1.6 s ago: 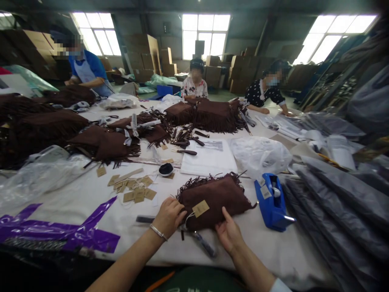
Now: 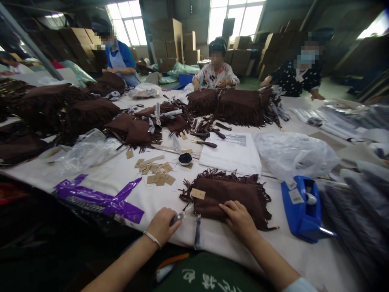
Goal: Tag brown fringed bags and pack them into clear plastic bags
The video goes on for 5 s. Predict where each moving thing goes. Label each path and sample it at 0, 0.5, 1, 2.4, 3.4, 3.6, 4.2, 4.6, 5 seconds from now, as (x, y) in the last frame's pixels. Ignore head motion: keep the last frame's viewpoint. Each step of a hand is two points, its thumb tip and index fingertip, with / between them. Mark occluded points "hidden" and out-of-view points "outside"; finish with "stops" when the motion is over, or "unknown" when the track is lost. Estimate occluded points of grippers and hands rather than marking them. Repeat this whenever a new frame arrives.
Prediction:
left hand: (180, 220)/(177, 220) (196, 203)/(198, 204) (199, 209)/(199, 205) (204, 203)/(207, 205) (203, 196)/(202, 185) (209, 206)/(212, 196) (205, 206)/(211, 196) (209, 206)/(209, 193) (229, 221)/(249, 209)
right hand: (229, 217)/(219, 205) (224, 208)/(217, 202) (211, 203)/(207, 193) (215, 215)/(206, 195) (198, 234)/(195, 210) (214, 207)/(208, 204) (204, 186)/(202, 185) (226, 199)/(221, 189) (284, 239)/(272, 229)

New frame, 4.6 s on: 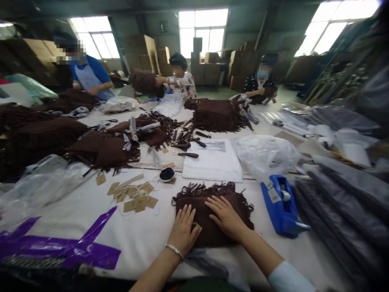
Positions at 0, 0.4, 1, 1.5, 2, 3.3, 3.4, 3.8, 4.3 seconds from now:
brown fringed bag: (211, 217) (214, 218) (221, 221) (212, 222) (209, 225) (214, 230) (211, 233) (207, 229) (207, 227)
left hand: (197, 226)/(195, 210) (218, 238)/(236, 221) (218, 242)/(241, 228) (222, 243)/(229, 241) (176, 191)/(175, 197) (196, 220)/(200, 222) (185, 202)/(187, 207) (175, 193)/(176, 200) (186, 194)/(186, 187)
right hand: (212, 214)/(206, 203) (271, 248)/(259, 238) (275, 214)/(244, 202) (225, 229)/(222, 209) (247, 196)/(240, 205) (221, 197)/(215, 193) (209, 200)/(207, 194) (205, 210)/(201, 203) (205, 209)/(201, 204)

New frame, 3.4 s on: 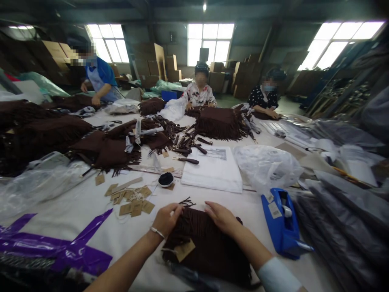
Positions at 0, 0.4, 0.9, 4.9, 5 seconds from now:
brown fringed bag: (208, 246) (203, 241) (204, 238) (198, 244) (199, 246)
clear plastic bag: (212, 168) (212, 168) (212, 168) (206, 209) (205, 210)
left hand: (183, 210)/(184, 215) (174, 200)/(174, 207) (185, 201)/(184, 194) (170, 209)/(175, 216) (168, 212)/(175, 220)
right hand: (208, 210)/(205, 203) (202, 220)/(199, 213) (203, 220)/(199, 213) unknown

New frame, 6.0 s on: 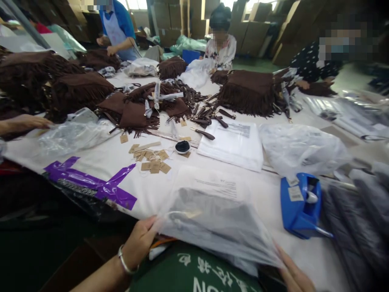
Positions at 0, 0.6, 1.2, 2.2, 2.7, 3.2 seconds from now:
brown fringed bag: (211, 221) (219, 199) (224, 185) (244, 182) (236, 187) (224, 186)
clear plastic bag: (213, 219) (238, 173) (221, 199) (243, 187) (235, 194) (222, 202)
left hand: (168, 221)/(172, 226) (185, 152)/(187, 162) (178, 210)/(188, 203) unknown

